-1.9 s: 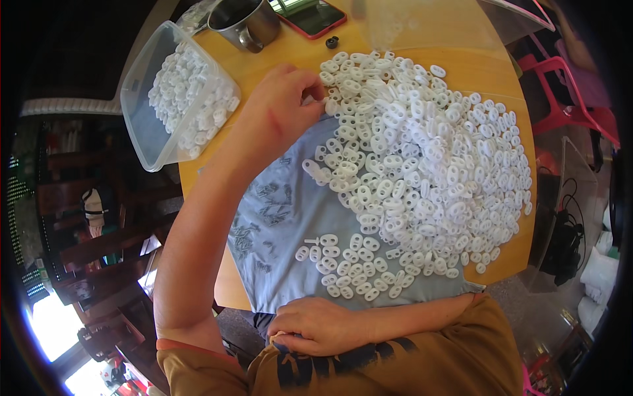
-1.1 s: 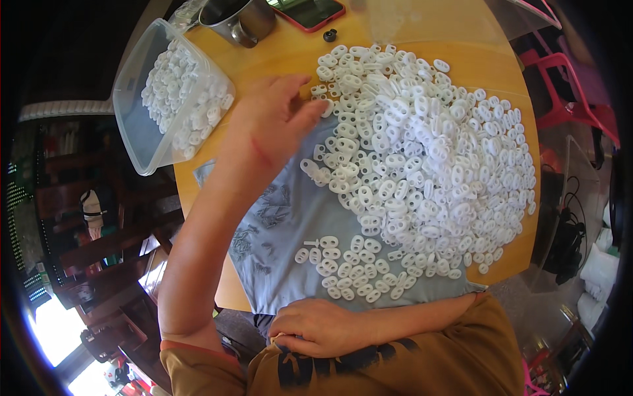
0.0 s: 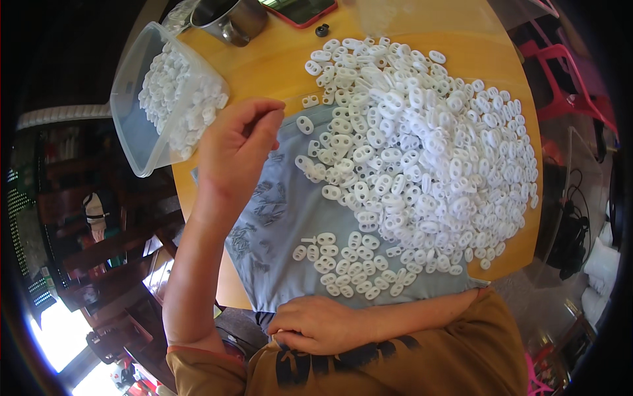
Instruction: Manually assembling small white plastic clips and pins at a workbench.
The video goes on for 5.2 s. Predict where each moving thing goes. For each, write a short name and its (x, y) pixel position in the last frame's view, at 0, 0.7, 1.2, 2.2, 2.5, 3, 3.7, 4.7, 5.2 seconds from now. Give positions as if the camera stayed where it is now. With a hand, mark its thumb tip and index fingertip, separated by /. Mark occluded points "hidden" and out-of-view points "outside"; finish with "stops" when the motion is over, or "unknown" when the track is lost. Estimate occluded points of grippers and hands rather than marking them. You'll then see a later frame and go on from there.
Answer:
white plastic clip insert: hidden hidden hidden hidden hidden hidden hidden (302, 162) (290, 196)
left hand: (279, 115)/(280, 106) (306, 124)/(305, 114) (322, 89)/(308, 52) (376, 199)/(393, 134) (399, 256)/(422, 191) (407, 252)/(430, 189) (254, 217)/(252, 203) (296, 174)/(299, 158) (280, 204)/(280, 190)

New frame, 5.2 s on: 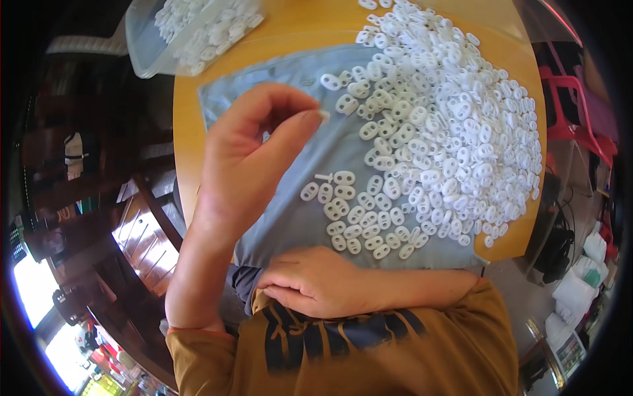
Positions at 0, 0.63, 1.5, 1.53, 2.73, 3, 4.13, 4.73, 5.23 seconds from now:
white plastic clip insert: (323, 115) (230, 246) (252, 243) (252, 243) (244, 247) (240, 257) (268, 259) (269, 269) (264, 260)
small metal spring: hidden hidden (278, 185) (278, 184) (285, 180) (265, 228) (269, 266) (269, 273) (261, 268)
left hand: (311, 121)/(313, 106) (225, 250)/(220, 241) (248, 248)/(246, 238) (248, 249)/(246, 238) (237, 251)/(236, 238) (235, 262)/(234, 248) (265, 271)/(262, 249) (267, 272)/(261, 262) (263, 270)/(258, 257)
right hand: (272, 292)/(265, 287) (285, 254)/(275, 246) (289, 182)/(294, 176) (290, 183)/(295, 176) (297, 179)/(306, 174) (278, 227)/(277, 223) (286, 270)/(275, 262) (282, 275)/(276, 271) (274, 276)/(266, 267)

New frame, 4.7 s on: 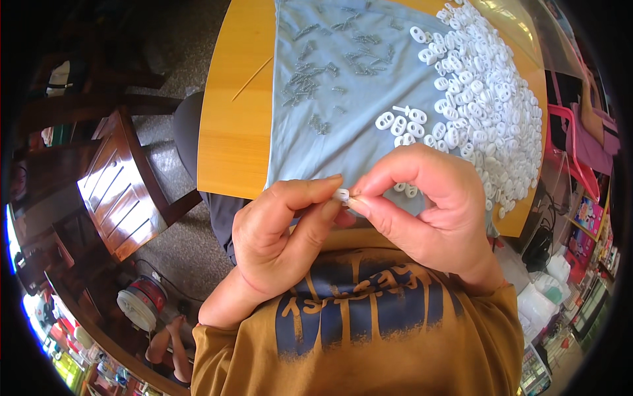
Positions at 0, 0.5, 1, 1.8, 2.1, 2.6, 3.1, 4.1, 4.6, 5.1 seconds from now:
white plastic clip insert: (342, 195) (330, 186) (330, 181) (300, 195) (302, 194) (335, 178) (333, 171) (330, 174) stops
white oval two-hole clip shell: (385, 121) (385, 121) (385, 121) (390, 120) (382, 116) (385, 149) (370, 161) (363, 165) (366, 167) (371, 167)
small metal spring: (351, 196) (338, 189) (326, 192) (311, 196) (312, 195) (352, 180) (349, 172) (345, 176) stops
left hand: (332, 203)/(337, 183) (324, 200)/(323, 181) (325, 197)/(324, 178) (292, 201)/(291, 190) (293, 200)/(291, 188) (326, 187)/(324, 165) (323, 182)/(321, 159) (319, 186)/(321, 165) (311, 184)/(316, 165) (311, 183)/(316, 166)
right hand: (364, 201)/(368, 191) (352, 202)/(353, 184) (350, 195)/(350, 182) (398, 129)/(404, 122) (392, 126)/(398, 124) (407, 143)/(378, 124) (396, 168)/(361, 142) (381, 167)/(354, 163) (382, 170)/(360, 163) (382, 167)/(364, 157)

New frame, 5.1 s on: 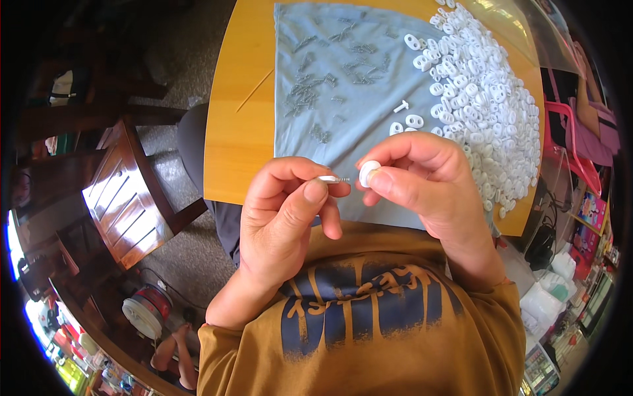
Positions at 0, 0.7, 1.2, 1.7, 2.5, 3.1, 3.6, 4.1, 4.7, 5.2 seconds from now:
white plastic clip insert: (327, 179) (337, 182) (340, 183) (342, 180) (354, 193) (364, 200) (371, 203) (373, 208) (374, 217) (357, 178)
white oval two-hole clip shell: (369, 173) (364, 165) (359, 172) (351, 174) (361, 182) (367, 188) (372, 195) (373, 200) (374, 214) (357, 171)
left hand: (313, 189)/(318, 173) (330, 192)/(324, 169) (334, 193)/(326, 172) (336, 194)/(328, 173) (341, 203)/(339, 152) (347, 214)/(347, 165) (357, 222)/(349, 178) (360, 225)/(351, 184) (366, 227)/(357, 207) (345, 182)/(344, 156)
right hand: (380, 173)/(362, 164) (376, 161)/(352, 147) (373, 166)/(350, 155) (361, 175)/(348, 155) (361, 200)/(361, 170) (370, 223)/(358, 171) (378, 218)/(365, 178) (383, 220)/(364, 184) (385, 232)/(370, 200) (368, 216)/(378, 162)

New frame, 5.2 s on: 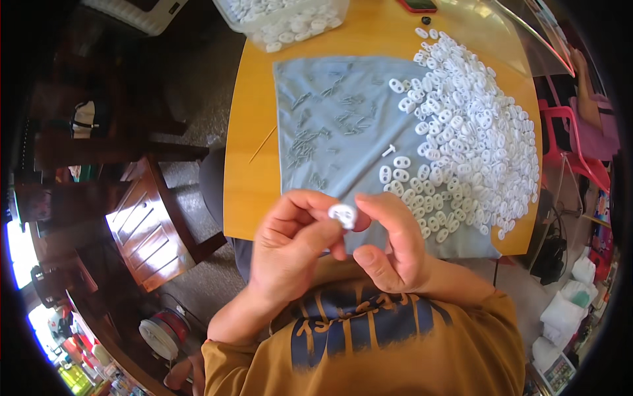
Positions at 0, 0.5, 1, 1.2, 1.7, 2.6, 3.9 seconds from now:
small metal spring: hidden hidden hidden hidden (369, 143) (385, 207) (348, 276)
left hand: (332, 222)/(331, 202) outside (355, 80)/(365, 74) (355, 78)/(361, 75) (360, 145)/(359, 143) (352, 187)/(368, 170) (386, 107)/(388, 101)
right hand: (352, 249)/(354, 207) (339, 258)/(333, 244) (333, 285)/(329, 273) (334, 283)/(332, 272) (368, 230)/(368, 216) (396, 215)/(384, 212) (358, 279)/(366, 275)

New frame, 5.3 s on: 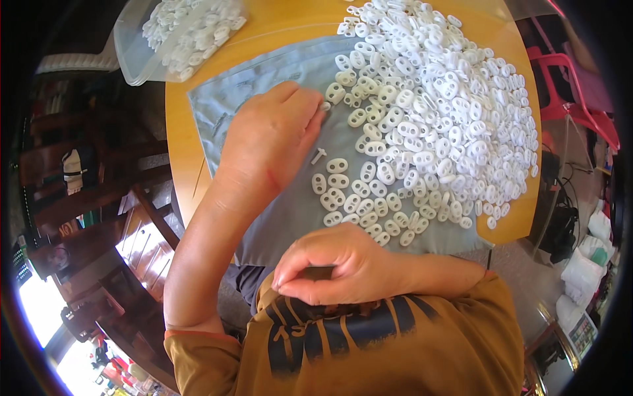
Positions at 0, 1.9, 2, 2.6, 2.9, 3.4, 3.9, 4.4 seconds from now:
small metal spring: (275, 288) hidden hidden hidden hidden (272, 248) (271, 260) (271, 264)
white oval two-hole clip shell: (325, 106) (271, 262) (272, 262) (285, 235) (294, 202) (252, 247) stops
left hand: (315, 118)/(316, 103) (262, 269)/(258, 251) (262, 269)/(258, 252) (265, 262)/(257, 246) (262, 260)/(257, 244) (255, 271)/(253, 253) (264, 271)/(257, 255) (271, 268)/(262, 252)
right hand: (293, 289)/(287, 284) (276, 264)/(275, 261) (276, 263)/(275, 261) (289, 240)/(295, 236) (309, 206)/(311, 203) (277, 248)/(267, 231) (275, 259)/(273, 248) (276, 264)/(276, 255)

